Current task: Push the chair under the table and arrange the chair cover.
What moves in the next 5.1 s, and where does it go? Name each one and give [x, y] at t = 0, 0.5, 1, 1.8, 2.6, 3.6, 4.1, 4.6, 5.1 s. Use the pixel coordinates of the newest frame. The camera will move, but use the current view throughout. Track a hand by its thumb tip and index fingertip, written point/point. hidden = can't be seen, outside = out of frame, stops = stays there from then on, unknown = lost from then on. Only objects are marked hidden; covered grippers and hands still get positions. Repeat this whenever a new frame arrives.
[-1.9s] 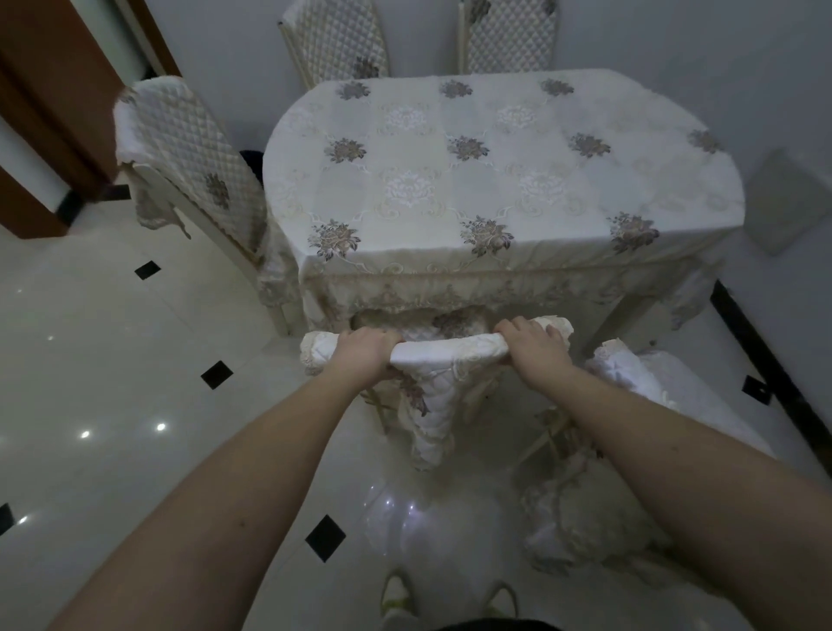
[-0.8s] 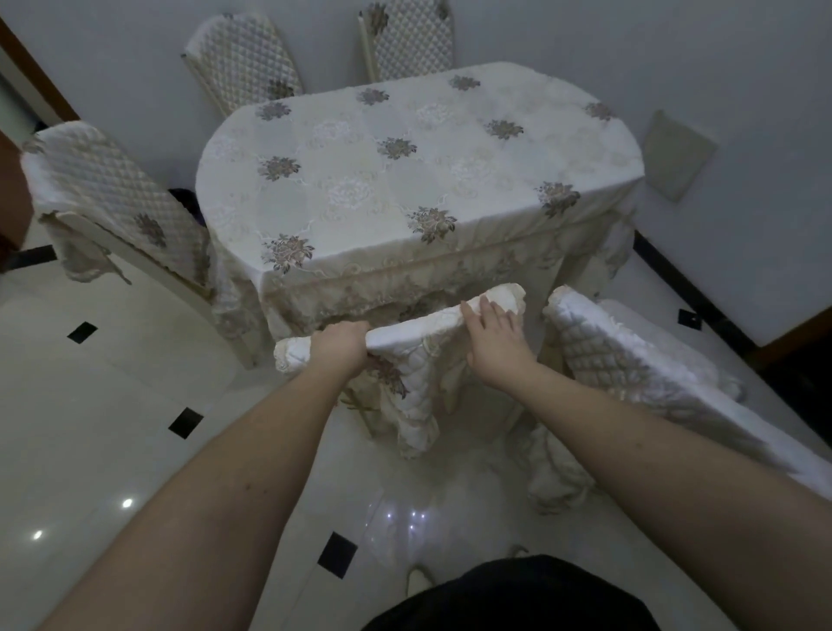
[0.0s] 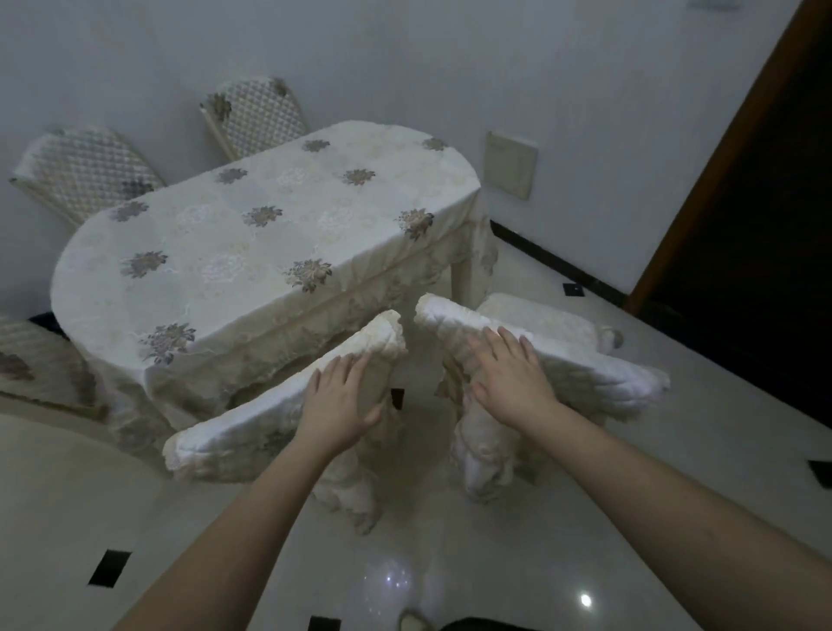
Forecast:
dining chair with quilted cream cover: [553, 371] [553, 371] [512, 370] [510, 369] [515, 374] [529, 355] [550, 355] [543, 332] [510, 311]
left hand: [382, 401]/[365, 353] [509, 400]/[502, 346] [471, 350]/[480, 300] [464, 326]/[465, 319] [477, 358]/[470, 353] [524, 354]/[508, 348] [537, 355]/[520, 356] [545, 331]/[521, 328] [494, 305]/[484, 299]
right hand: [471, 374]/[471, 326] [598, 399]/[605, 349] [562, 375]/[566, 322] [572, 367]/[558, 352] [591, 337]/[571, 334] [597, 333]/[573, 309] [605, 315]/[584, 318] [589, 290]/[570, 290] [549, 278]/[533, 270]

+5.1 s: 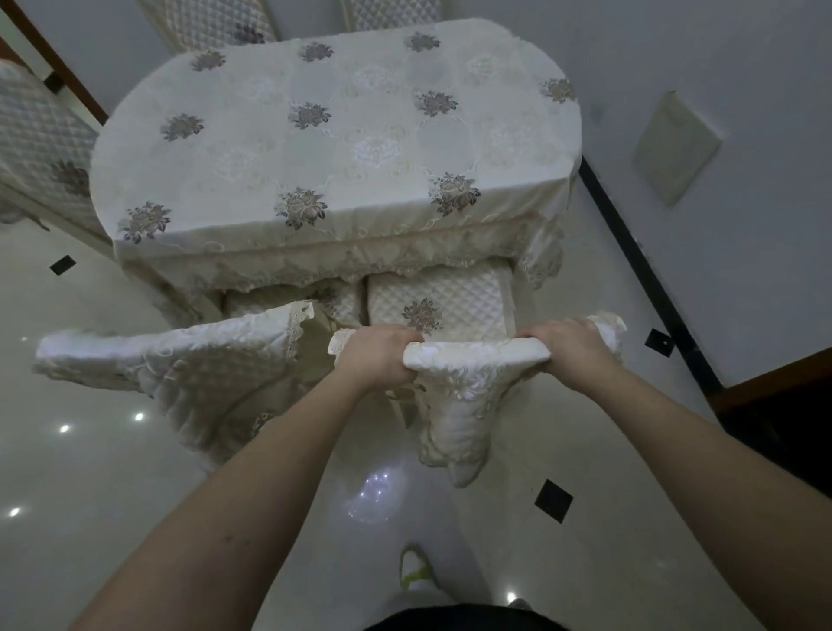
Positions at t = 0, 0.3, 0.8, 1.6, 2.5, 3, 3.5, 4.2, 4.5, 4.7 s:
dining chair with quilted cream cover: [462, 371] [469, 356] [469, 332] [464, 324] [464, 320] [469, 325] [470, 314] stops
left hand: [420, 364]/[420, 348] [426, 340]/[426, 329] [436, 310]/[438, 297] [427, 299]/[431, 280] [440, 311]/[419, 267] [445, 321]/[426, 269] [464, 307]/[443, 269] [446, 259]/[431, 199] [521, 274]/[509, 203] [619, 280]/[607, 197]
right hand: [525, 363]/[512, 341] [531, 339]/[523, 314] [537, 300]/[523, 280] [533, 286]/[520, 264] [537, 287]/[525, 263] [535, 295]/[531, 256] [521, 303]/[531, 253] [521, 288]/[538, 241] [589, 306]/[616, 247] [679, 319]/[707, 260]

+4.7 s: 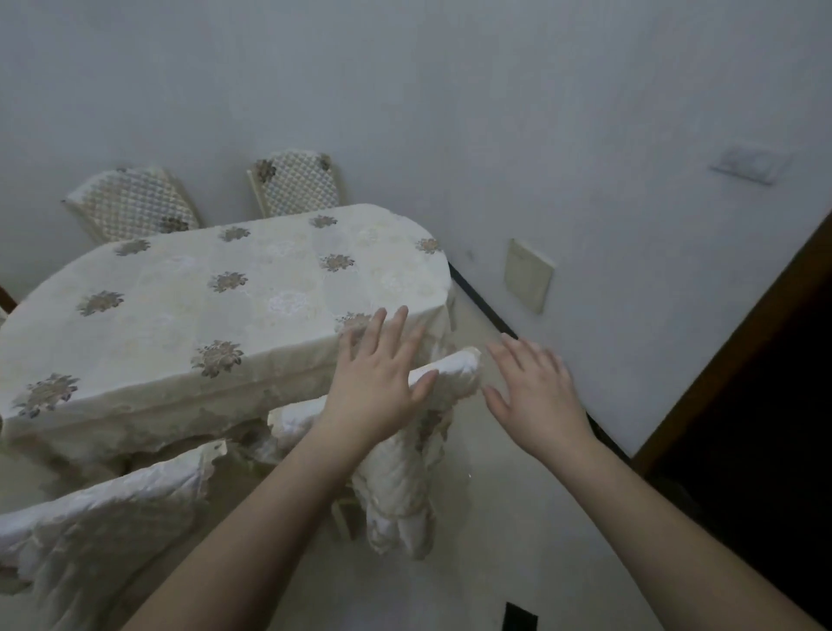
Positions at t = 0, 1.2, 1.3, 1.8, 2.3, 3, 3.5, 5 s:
left hand: [432, 367]/[419, 318] [665, 252]/[634, 238] [624, 236]/[598, 234] [591, 194]/[575, 194] [576, 185]/[563, 177] [472, 162]/[459, 161] [459, 151]/[447, 153] [372, 131]/[359, 134]
right hand: [488, 388]/[493, 347] [692, 255]/[689, 233] [664, 238]/[663, 219] [604, 191]/[603, 184] [596, 181]/[593, 177] [485, 166]/[482, 167] [474, 151]/[471, 153] [384, 131]/[380, 134]

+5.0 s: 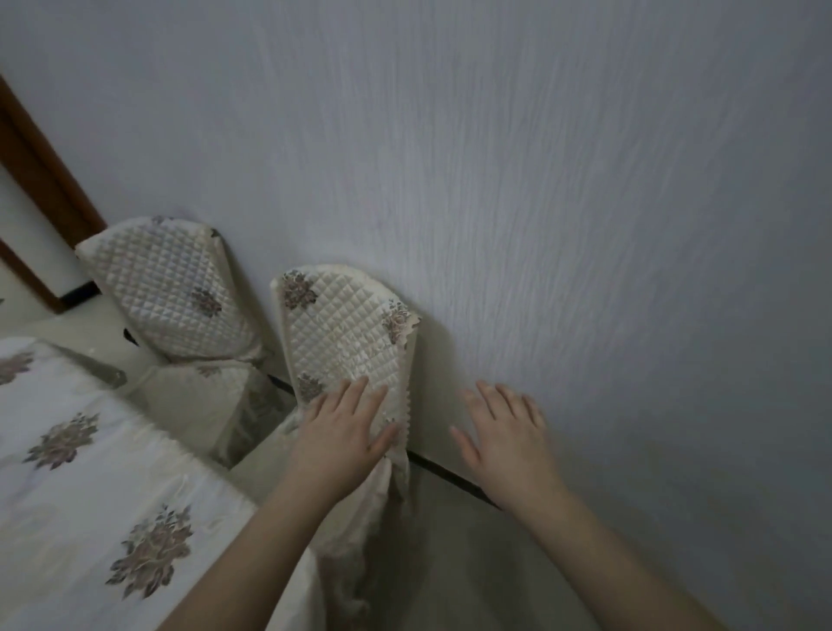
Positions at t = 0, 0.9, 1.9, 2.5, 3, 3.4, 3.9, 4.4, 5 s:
dining chair with quilted cream cover: [348, 371] [348, 371] [348, 371] [349, 360] [325, 387] [305, 406] [303, 411] [311, 412] [288, 404]
left hand: [394, 419]/[382, 383] [347, 328]/[336, 308] [348, 284]/[338, 262] [358, 280]/[344, 271] [333, 294]/[320, 288] [308, 306]/[293, 303] [302, 310]/[287, 304] [294, 322]/[282, 305] [359, 337]/[308, 330]
right hand: [457, 429]/[471, 406] [377, 308]/[383, 292] [364, 298]/[377, 274] [366, 303]/[376, 288] [341, 321]/[348, 301] [317, 340]/[324, 317] [314, 347]/[318, 319] [317, 330]/[312, 309] [275, 318]/[264, 290]

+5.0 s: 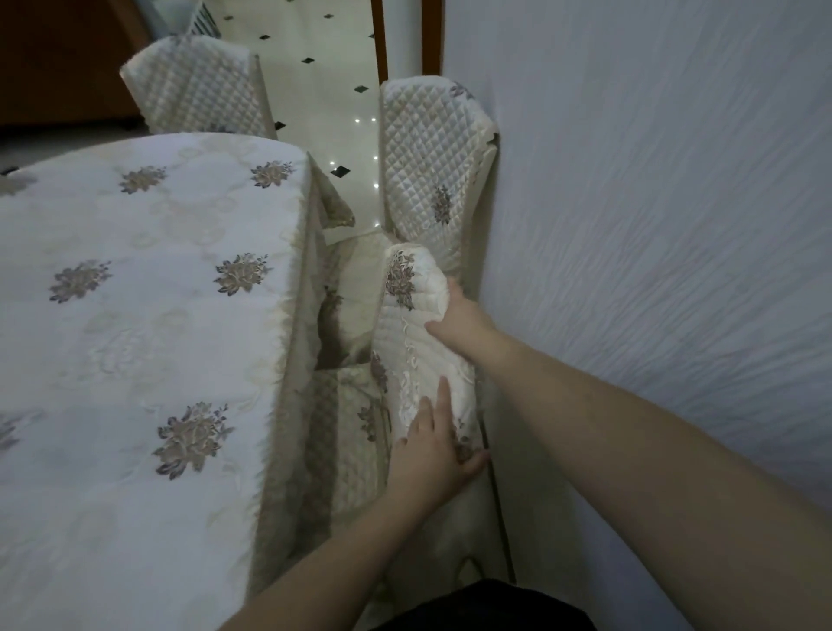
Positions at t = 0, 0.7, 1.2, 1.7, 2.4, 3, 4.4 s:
dining chair with quilted cream cover: [416, 371] [404, 382] [409, 375] [408, 382] [432, 357] [432, 357] hidden
left hand: [487, 451]/[440, 379] [455, 483]/[423, 400] [457, 473]/[423, 402] [461, 476]/[426, 404] [209, 566]/[175, 520] outside unknown
right hand: [426, 325]/[449, 275] [433, 339]/[451, 292] [428, 341]/[454, 291] [423, 349]/[450, 291] [337, 461]/[342, 431] outside unknown

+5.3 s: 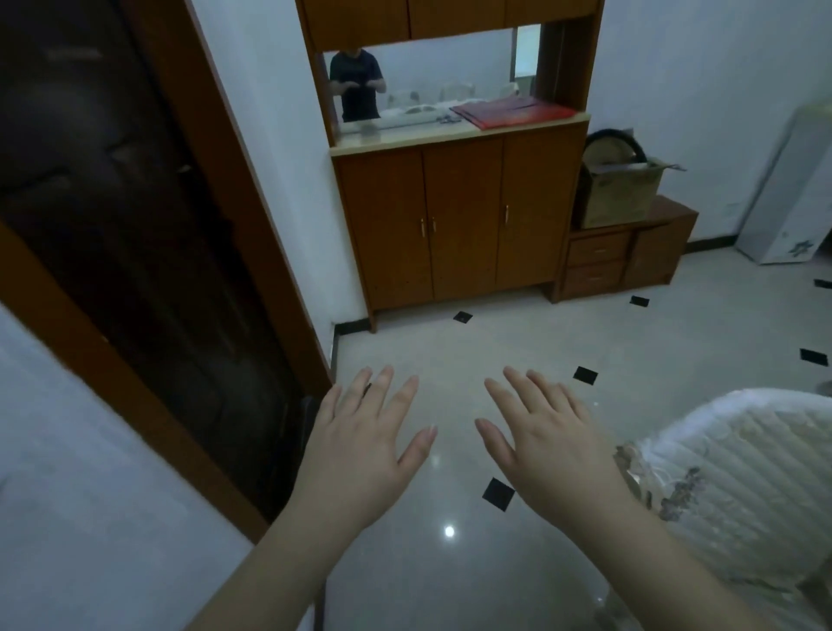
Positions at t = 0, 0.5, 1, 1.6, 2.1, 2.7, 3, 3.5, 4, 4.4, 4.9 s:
left hand: [431, 420]/[417, 361] [390, 307]/[384, 276] [500, 258]/[503, 239] [634, 224]/[641, 216] [673, 213]/[684, 212] [788, 206]/[809, 208] outside outside outside outside outside
right hand: [481, 417]/[493, 389] [434, 316]/[448, 303] [526, 280]/[543, 276] [652, 248]/[669, 249] [689, 232]/[706, 240] [808, 226]/[831, 238] outside outside outside outside outside

